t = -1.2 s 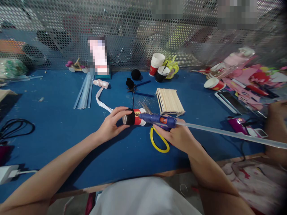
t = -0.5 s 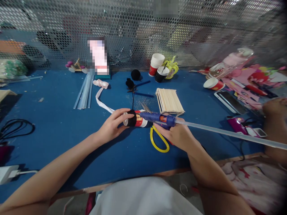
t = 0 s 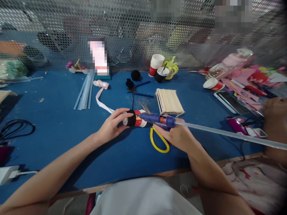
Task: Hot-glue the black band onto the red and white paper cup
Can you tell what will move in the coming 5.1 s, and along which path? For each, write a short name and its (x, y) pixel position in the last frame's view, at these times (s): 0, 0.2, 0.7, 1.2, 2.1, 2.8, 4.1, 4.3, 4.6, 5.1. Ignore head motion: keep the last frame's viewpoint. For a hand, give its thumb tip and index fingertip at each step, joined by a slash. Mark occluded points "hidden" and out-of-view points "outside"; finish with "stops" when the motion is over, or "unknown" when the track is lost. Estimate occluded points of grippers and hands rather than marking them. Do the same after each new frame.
red and white paper cup with black band: (135, 119) (134, 118) (134, 116) (134, 117) (135, 119) (137, 122) (143, 138) stops
blue hot glue gun: (161, 121) (160, 122) (159, 123) (161, 122) (165, 105) (166, 98) (171, 107) stops
black yarn strand: (133, 102) (133, 102) (133, 102) (133, 102) (133, 102) (133, 102) (147, 118) (147, 118) (145, 116) (143, 113)
left hand: (128, 124)/(133, 115) (129, 125)/(131, 113) (129, 125)/(129, 110) (130, 125)/(131, 112) (129, 125)/(133, 116) (130, 127)/(134, 119) (136, 145)/(140, 127) (135, 146)/(141, 130) (136, 146)/(141, 132) (136, 144)/(141, 134)
right hand: (159, 126)/(153, 125) (155, 127)/(154, 128) (156, 129)/(153, 128) (156, 126)/(153, 127) (162, 112)/(162, 109) (165, 100)/(166, 100) (148, 112)/(151, 115) (146, 114)/(149, 117) (143, 116)/(147, 119) (141, 121)/(146, 123)

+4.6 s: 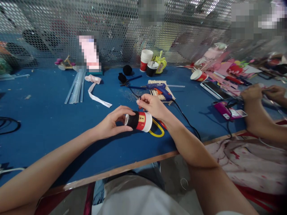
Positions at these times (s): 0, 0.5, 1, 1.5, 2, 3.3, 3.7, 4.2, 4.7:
red and white paper cup with black band: (139, 121) (139, 122) (139, 123) (127, 104) (123, 102) (132, 114) (133, 118) (136, 122) (140, 125)
black yarn strand: (139, 103) (136, 100) (133, 102) (125, 91) (125, 91) (125, 91) (125, 91) (125, 91) (133, 105)
left hand: (131, 130)/(135, 115) (131, 129)/(136, 118) (131, 130)/(137, 119) (123, 116)/(120, 99) (120, 111)/(115, 97) (127, 122)/(129, 108) (128, 126)/(132, 108) (129, 129)/(136, 117) (128, 130)/(137, 125)
right hand: (136, 102)/(140, 105) (134, 106)/(140, 108) (132, 109)/(137, 111) (145, 90)/(136, 100) (160, 87)/(156, 95) (163, 83)/(161, 86) (139, 98)/(140, 105) (147, 97)/(144, 105) (134, 112)/(133, 114)

